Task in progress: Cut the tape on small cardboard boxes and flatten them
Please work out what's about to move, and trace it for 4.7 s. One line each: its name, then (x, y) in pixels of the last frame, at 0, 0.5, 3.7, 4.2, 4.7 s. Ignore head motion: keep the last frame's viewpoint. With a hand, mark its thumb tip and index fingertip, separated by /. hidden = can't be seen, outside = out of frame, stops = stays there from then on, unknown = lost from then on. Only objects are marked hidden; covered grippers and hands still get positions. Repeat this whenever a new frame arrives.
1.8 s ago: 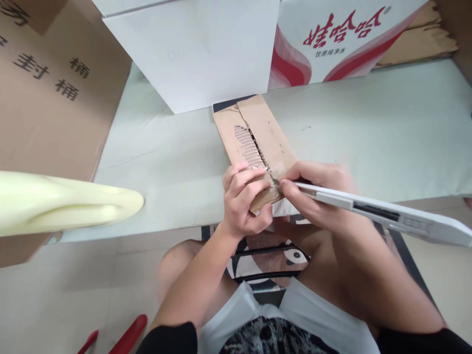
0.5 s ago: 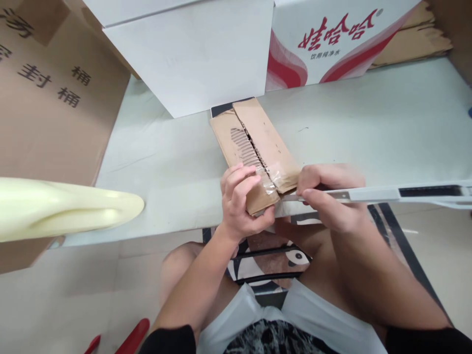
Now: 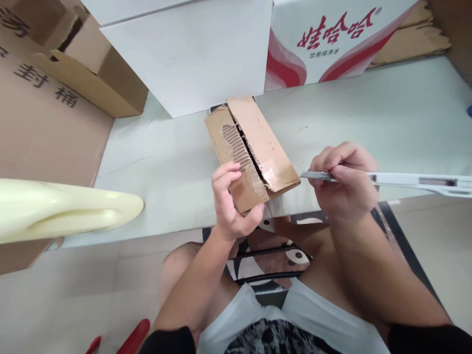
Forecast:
small cardboard box: (251, 154) (251, 153) (263, 219) (233, 174) (247, 177)
white utility knife: (395, 181) (378, 184) hidden hidden (310, 164)
right hand: (329, 165)/(332, 172) (315, 150)/(316, 159) (310, 162)/(301, 151) (294, 163)/(290, 156) (289, 165)/(290, 157)

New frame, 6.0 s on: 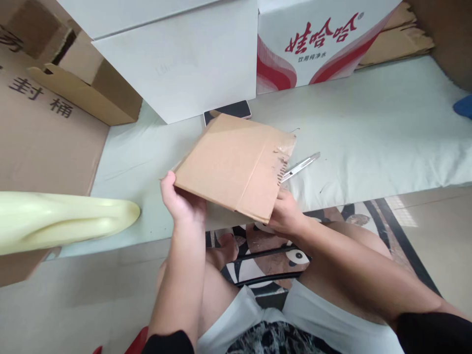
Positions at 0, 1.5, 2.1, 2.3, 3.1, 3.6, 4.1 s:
small cardboard box: (235, 165) (208, 182) (212, 183) (214, 183) (218, 181) (218, 182) (223, 176)
left hand: (168, 171)/(188, 165) (124, 197)/(155, 153) (128, 190)/(147, 160) (127, 188)/(149, 162) unknown
right hand: (248, 211)/(246, 208) (256, 191)/(250, 170) (270, 175)/(271, 152) (278, 168)/(281, 147) (280, 165)/(274, 158) (275, 172)/(273, 156) (284, 166)/(278, 161)

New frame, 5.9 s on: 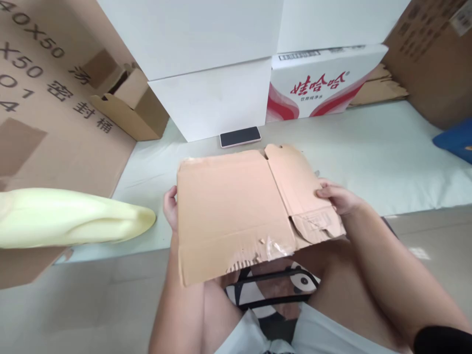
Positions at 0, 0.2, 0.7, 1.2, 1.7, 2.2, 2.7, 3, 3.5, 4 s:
small cardboard box: (254, 209) (264, 175) outside (412, 51) (412, 51) (412, 51) (405, 67) (403, 52) (377, 87) (377, 87)
left hand: (178, 187)/(188, 183) (178, 185)/(194, 180) (196, 185)/(208, 183) (208, 186)/(209, 193) (188, 190)/(194, 198) (217, 182)/(210, 197) (223, 170)/(214, 191) (220, 171)/(213, 192) (219, 170)/(214, 190) (161, 187)/(168, 209)

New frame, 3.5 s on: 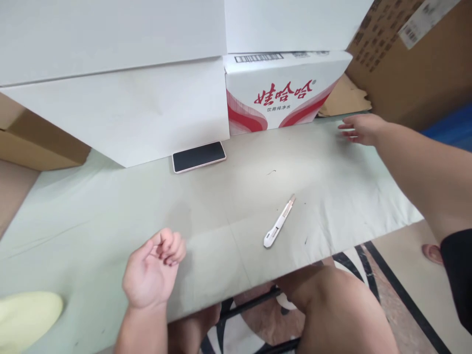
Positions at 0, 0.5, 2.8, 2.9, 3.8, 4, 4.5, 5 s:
small cardboard box: (37, 136) (37, 136) (207, 216) (205, 225) (227, 182) (228, 190) (230, 205) (241, 198)
white utility knife: (279, 221) (279, 221) (279, 221) (279, 221) (279, 221) (279, 221) (279, 221) (273, 193)
left hand: (156, 238)/(157, 261) outside/(50, 343) (81, 261)/(86, 233) (99, 255)/(103, 224) (148, 229)/(185, 230) (188, 241)/(190, 243) (187, 277)/(202, 237) (190, 266)/(206, 226)
right hand: (339, 121)/(337, 123) (242, 152)/(237, 154) (243, 298)/(220, 290) (237, 322)/(221, 312) (254, 350)/(221, 298) (274, 302)/(246, 257) (274, 225)/(262, 209) (270, 218)/(260, 218)

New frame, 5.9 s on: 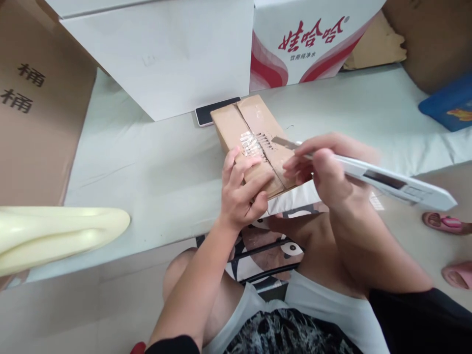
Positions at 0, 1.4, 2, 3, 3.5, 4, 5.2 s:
small cardboard box: (253, 146) (252, 144) (253, 147) (254, 144) (220, 145) (246, 210) (227, 174)
white utility knife: (369, 175) (344, 198) (354, 200) (300, 142) (286, 151) (289, 158) (289, 158)
left hand: (263, 192)/(273, 174) (262, 193)/(271, 175) (262, 193)/(271, 174) (269, 200)/(233, 151) (232, 158)/(213, 149) (204, 161)/(199, 173) (164, 165)/(178, 176)
right hand: (311, 147)/(300, 164) (281, 176)/(288, 179) (287, 184)/(296, 189) (289, 153)/(294, 149) (285, 155)/(284, 147) (303, 197)/(273, 169) (291, 150)/(283, 140)

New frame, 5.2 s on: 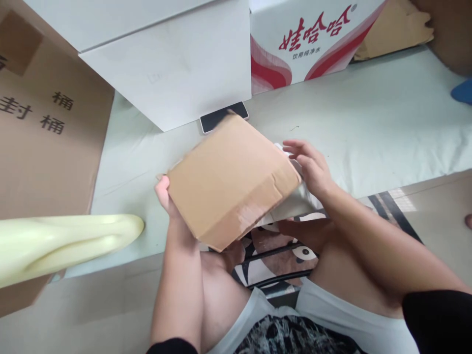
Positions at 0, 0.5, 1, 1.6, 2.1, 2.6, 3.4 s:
small cardboard box: (230, 181) (243, 164) (228, 148) (235, 149) (229, 184) (230, 134) hidden
left hand: (170, 176)/(183, 185) (181, 173)/(205, 168) (166, 174)/(190, 160) (178, 172)/(195, 158) unknown
right hand: (295, 153)/(287, 143) (277, 164)/(287, 143) (282, 169)/(280, 162) (260, 195)/(273, 196) (289, 156)/(291, 144) (326, 145)/(311, 155) unknown

